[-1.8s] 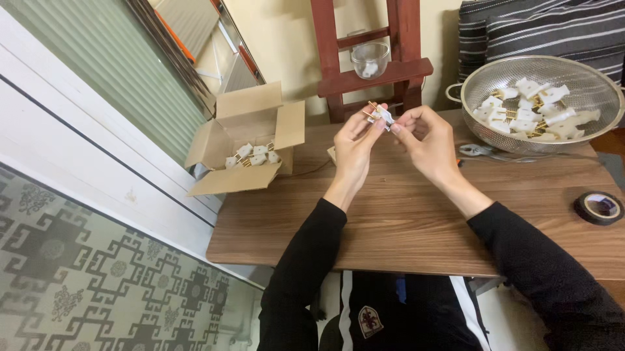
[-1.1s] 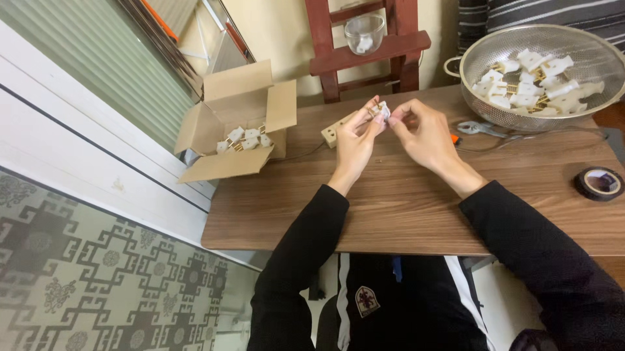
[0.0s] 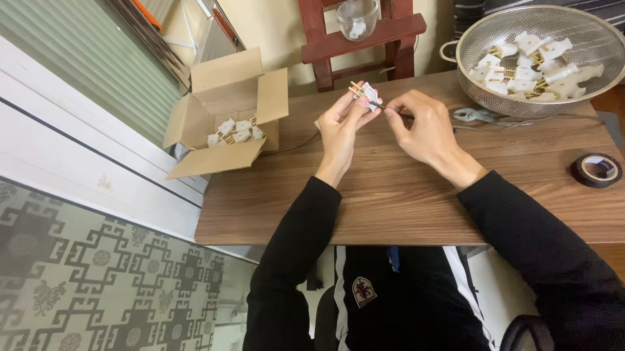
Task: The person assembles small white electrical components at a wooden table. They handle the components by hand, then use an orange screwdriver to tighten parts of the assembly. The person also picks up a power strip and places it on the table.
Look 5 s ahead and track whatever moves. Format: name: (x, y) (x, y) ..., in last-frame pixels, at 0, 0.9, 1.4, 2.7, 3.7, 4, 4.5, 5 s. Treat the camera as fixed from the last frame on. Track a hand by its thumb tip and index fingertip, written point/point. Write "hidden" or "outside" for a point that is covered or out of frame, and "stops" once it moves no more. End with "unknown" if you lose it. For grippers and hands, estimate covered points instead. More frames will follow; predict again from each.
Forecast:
white plug body with brass pins and cord: (369, 95) (372, 110) (378, 117) (382, 126) (380, 124) (372, 118) (371, 119) (374, 127)
left hand: (365, 98)/(362, 81) (369, 102)/(366, 95) (379, 111)/(376, 101) (381, 121)/(383, 111) (381, 119)/(380, 110) (371, 112)/(368, 103) (371, 114)/(368, 105) (378, 124)/(375, 115)
right hand: (390, 113)/(389, 111) (390, 111)/(390, 113) (386, 117)/(387, 109) (389, 123)/(388, 119) (389, 120)/(388, 113) (385, 121)/(383, 118) (381, 130)/(382, 127) (383, 137)/(385, 133)

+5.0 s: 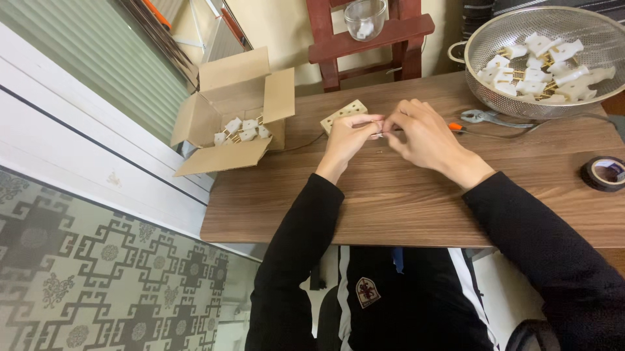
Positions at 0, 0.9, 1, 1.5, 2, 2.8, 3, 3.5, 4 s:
white plug body with brass pins and cord: (380, 128) (379, 127) (380, 124) (388, 120) (390, 120) (394, 120) stops
left hand: (384, 125)/(381, 115) (383, 121)/(380, 112) (382, 119)/(379, 112) (384, 116)/(384, 107) (385, 118)/(385, 106) (390, 119)/(391, 105) (388, 116)/(389, 102) (388, 117)/(390, 104) (387, 120)/(394, 109)
right hand: (389, 137)/(391, 134) (389, 136)/(389, 133) (390, 131)/(389, 133) (394, 119)/(394, 107) (401, 121)/(398, 111) (401, 123)/(402, 113) (401, 121)/(399, 112) (401, 120)/(396, 112) (399, 127)/(396, 113)

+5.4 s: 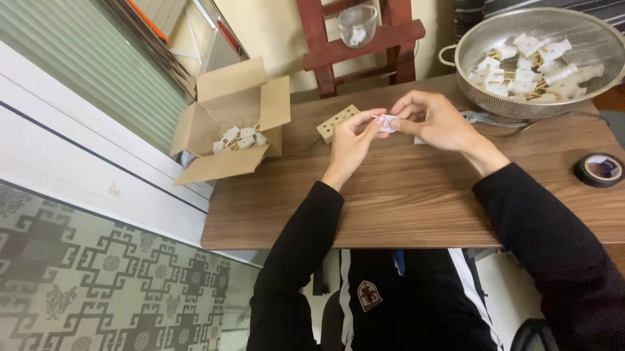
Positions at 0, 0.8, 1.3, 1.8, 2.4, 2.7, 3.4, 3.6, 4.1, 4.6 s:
white plastic plug cover: (419, 140) (419, 140) (419, 140) (419, 140) (419, 140) (417, 141) (412, 142) (411, 142) (401, 120) (393, 123)
left hand: (383, 119)/(385, 108) (385, 120)/(384, 108) (387, 123)/(385, 111) (381, 119)/(380, 106) (381, 118)/(380, 106) (377, 119)/(375, 108) (370, 116)/(368, 106) (371, 117)/(369, 106) (372, 118)/(371, 107) (381, 120)/(379, 110)
right hand: (394, 127)/(389, 113) (399, 127)/(395, 115) (397, 128)/(394, 114) (398, 128)/(393, 117) (396, 125)/(388, 117) (397, 116)/(397, 105) (429, 143)/(427, 138) (426, 143)/(420, 139) (402, 130)/(395, 112) (396, 132)/(391, 119)

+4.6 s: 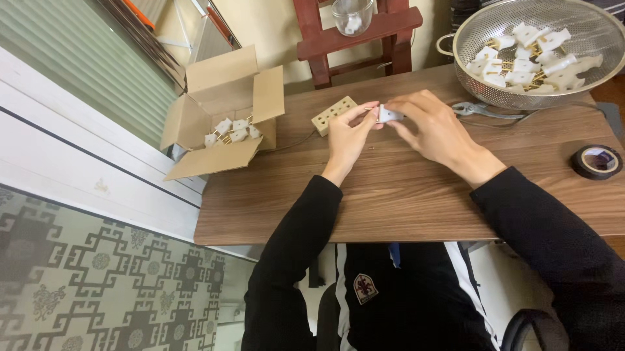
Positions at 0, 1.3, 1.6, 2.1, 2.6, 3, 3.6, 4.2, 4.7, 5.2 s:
left hand: (377, 112)/(376, 101) (374, 110)/(377, 104) (374, 108)/(378, 101) (385, 116)/(379, 95) (388, 124)/(384, 91) (388, 119)/(382, 92) (391, 130)/(392, 114) (392, 119)/(389, 104) (393, 121)/(390, 106) (399, 122)/(389, 107)
right hand: (393, 124)/(387, 111) (386, 126)/(387, 122) (385, 124)/(385, 118) (390, 119)/(384, 110) (396, 124)/(389, 111) (396, 126)/(392, 119) (400, 132)/(402, 137) (402, 125)/(409, 124) (404, 124)/(409, 130) (395, 122)/(390, 122)

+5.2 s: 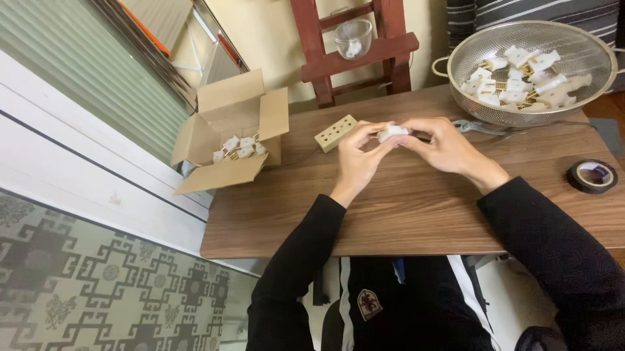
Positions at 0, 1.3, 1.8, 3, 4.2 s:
white plug body with brass pins and cord: (392, 134) (367, 124) (369, 126) (377, 134) (366, 121)
white plastic plug cover: (394, 132) (370, 124) (372, 125) (380, 134) (368, 121)
left hand: (399, 139)/(389, 125) (371, 121)/(362, 105) (371, 124)/(364, 112) (373, 136)/(371, 118) (362, 124)/(356, 107)
right hand: (395, 139)/(390, 139) (376, 166)/(380, 170) (384, 164)/(388, 161) (399, 132)/(399, 127) (364, 143)/(369, 140)

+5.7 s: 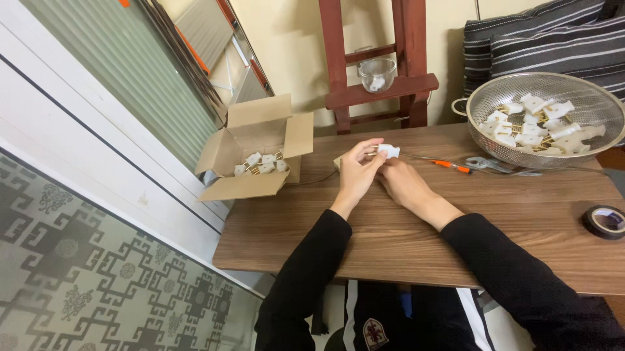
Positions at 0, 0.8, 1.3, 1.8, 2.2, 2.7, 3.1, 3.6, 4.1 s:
right hand: (376, 175)/(376, 173) (392, 182)/(392, 175) (395, 182)/(397, 179) (396, 183)/(397, 180) (397, 181)/(398, 180) (394, 183)/(400, 180) (394, 184)/(401, 182) (395, 184)/(403, 183) (393, 181)/(396, 182)

